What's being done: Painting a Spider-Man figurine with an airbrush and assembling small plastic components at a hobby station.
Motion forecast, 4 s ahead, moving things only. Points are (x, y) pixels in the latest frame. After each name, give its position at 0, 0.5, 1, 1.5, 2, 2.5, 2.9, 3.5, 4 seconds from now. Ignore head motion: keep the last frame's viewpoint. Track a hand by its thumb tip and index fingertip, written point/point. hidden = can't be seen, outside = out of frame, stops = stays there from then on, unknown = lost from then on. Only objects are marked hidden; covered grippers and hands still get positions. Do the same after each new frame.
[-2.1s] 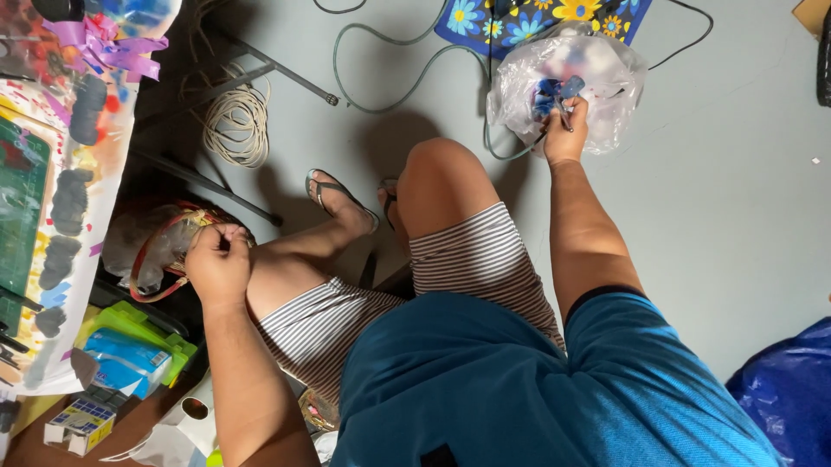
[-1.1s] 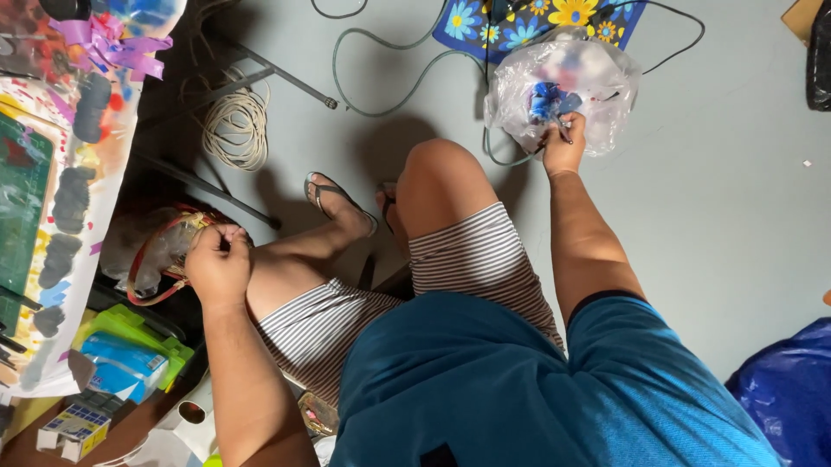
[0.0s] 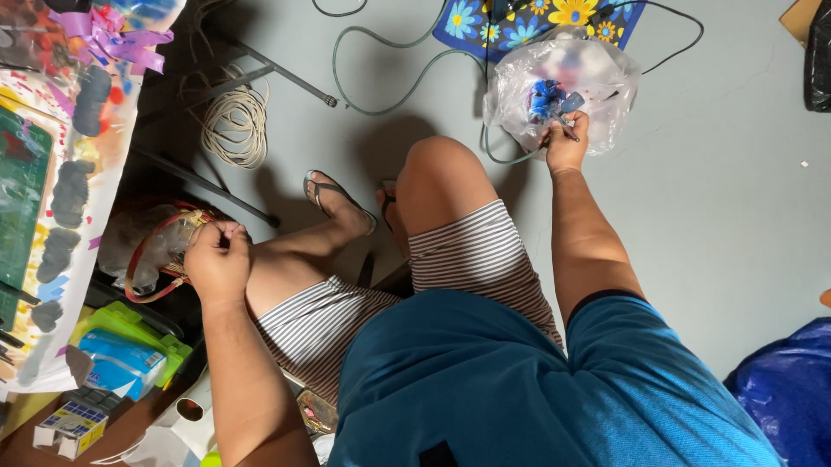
airbrush with paint cup: (566, 122) (566, 122) (567, 123) (566, 120) (572, 95) (562, 88) (596, 108) (584, 111) (602, 111)
right hand: (555, 120)/(564, 115) (554, 120)/(564, 116) (556, 121)/(565, 117) (560, 122)/(570, 117) (575, 105)/(570, 102) (569, 98)/(569, 90) (585, 107)/(590, 106) (564, 107)/(573, 100) (582, 102)/(589, 100)

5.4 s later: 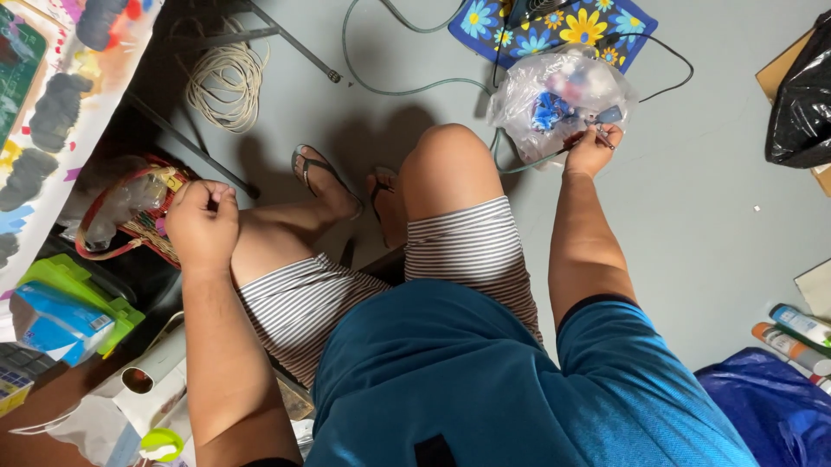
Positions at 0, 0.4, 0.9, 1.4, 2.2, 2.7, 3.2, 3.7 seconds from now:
airbrush with paint cup: (601, 132) (597, 132) (590, 103) (610, 93) (616, 101) (618, 104) (617, 108) (608, 107)
left hand: (228, 192)/(222, 196) (231, 191)/(223, 195) (236, 189)/(231, 191) stops
right hand: (595, 126)/(602, 125) (588, 123)/(596, 122) (574, 104)/(570, 104) (602, 89)/(612, 86) (612, 101)/(617, 98) (613, 102)/(618, 100) (611, 105)/(617, 102) (600, 107)/(607, 103)

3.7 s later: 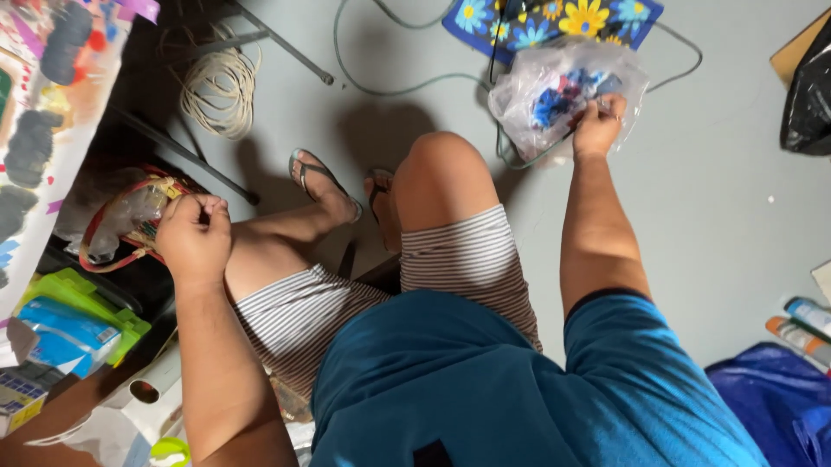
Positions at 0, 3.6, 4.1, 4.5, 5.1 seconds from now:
airbrush with paint cup: (604, 104) (601, 107) (601, 104) (502, 48) (341, 180)
white tissue: hidden (191, 335) (192, 313) (185, 302) (211, 288)
left hand: (219, 204)/(215, 208) (225, 374)/(213, 348) (225, 335)/(216, 325) (204, 315)/(206, 309) (236, 313)/(229, 311)
right hand: (596, 103)/(602, 99) (594, 113)/(599, 96) (600, 93)/(592, 86) (501, 58)/(494, 51) (318, 185)/(314, 181)

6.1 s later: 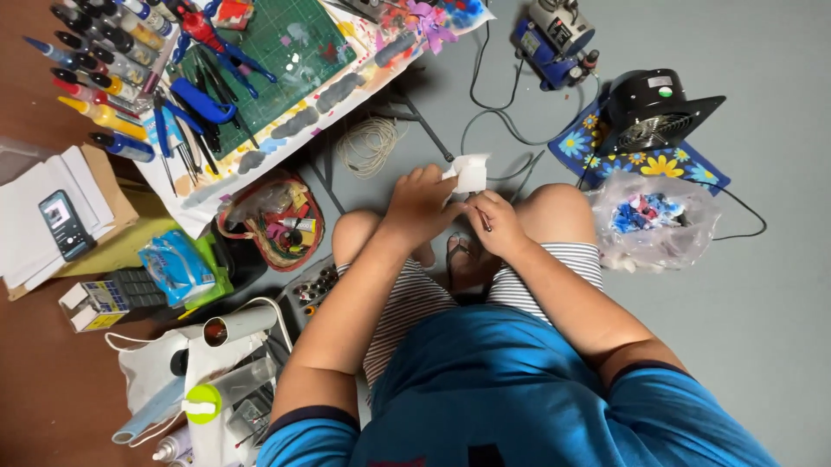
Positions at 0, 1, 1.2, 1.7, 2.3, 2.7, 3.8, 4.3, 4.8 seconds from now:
white tissue: (467, 174) (441, 191) (437, 184) (448, 182) (429, 187) (438, 183) (438, 195) (452, 188) (446, 195)
left hand: (457, 205)/(454, 184) (434, 216)/(443, 203) (433, 195)/(437, 192) (441, 203)/(445, 202) (429, 216)/(437, 203) (437, 191)/(451, 197) (431, 186)/(438, 187) (448, 198)/(455, 187) (445, 195)/(449, 201)

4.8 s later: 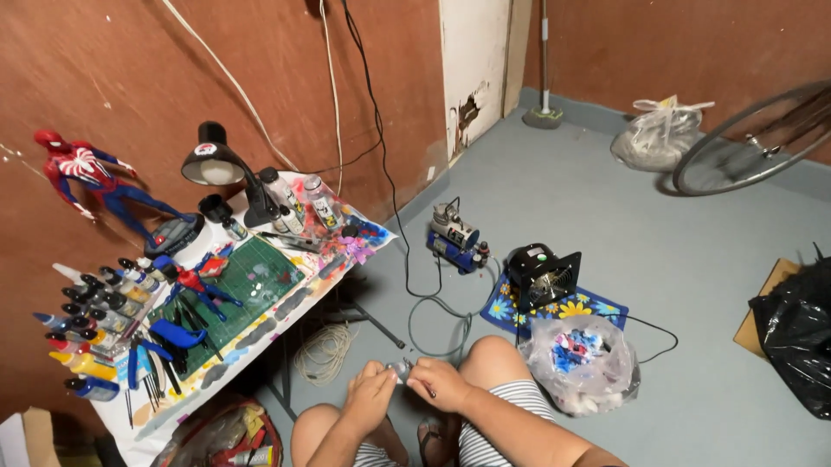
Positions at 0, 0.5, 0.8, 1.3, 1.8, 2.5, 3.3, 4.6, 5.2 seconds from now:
left hand: (392, 373)/(398, 379) (396, 374)/(397, 386) (391, 373)/(391, 381) (396, 369)/(397, 371) (394, 367)/(394, 368) (384, 383)/(393, 370) (378, 375)/(386, 382) (384, 363)/(387, 362) (388, 366)/(391, 363)
right hand: (409, 380)/(420, 385) (409, 382)/(416, 384) (407, 382)/(413, 387) (412, 374)/(417, 380) (410, 376)/(415, 380) (409, 384)/(417, 387) (415, 373)/(421, 378) (410, 365)/(407, 355) (413, 367)/(412, 357)

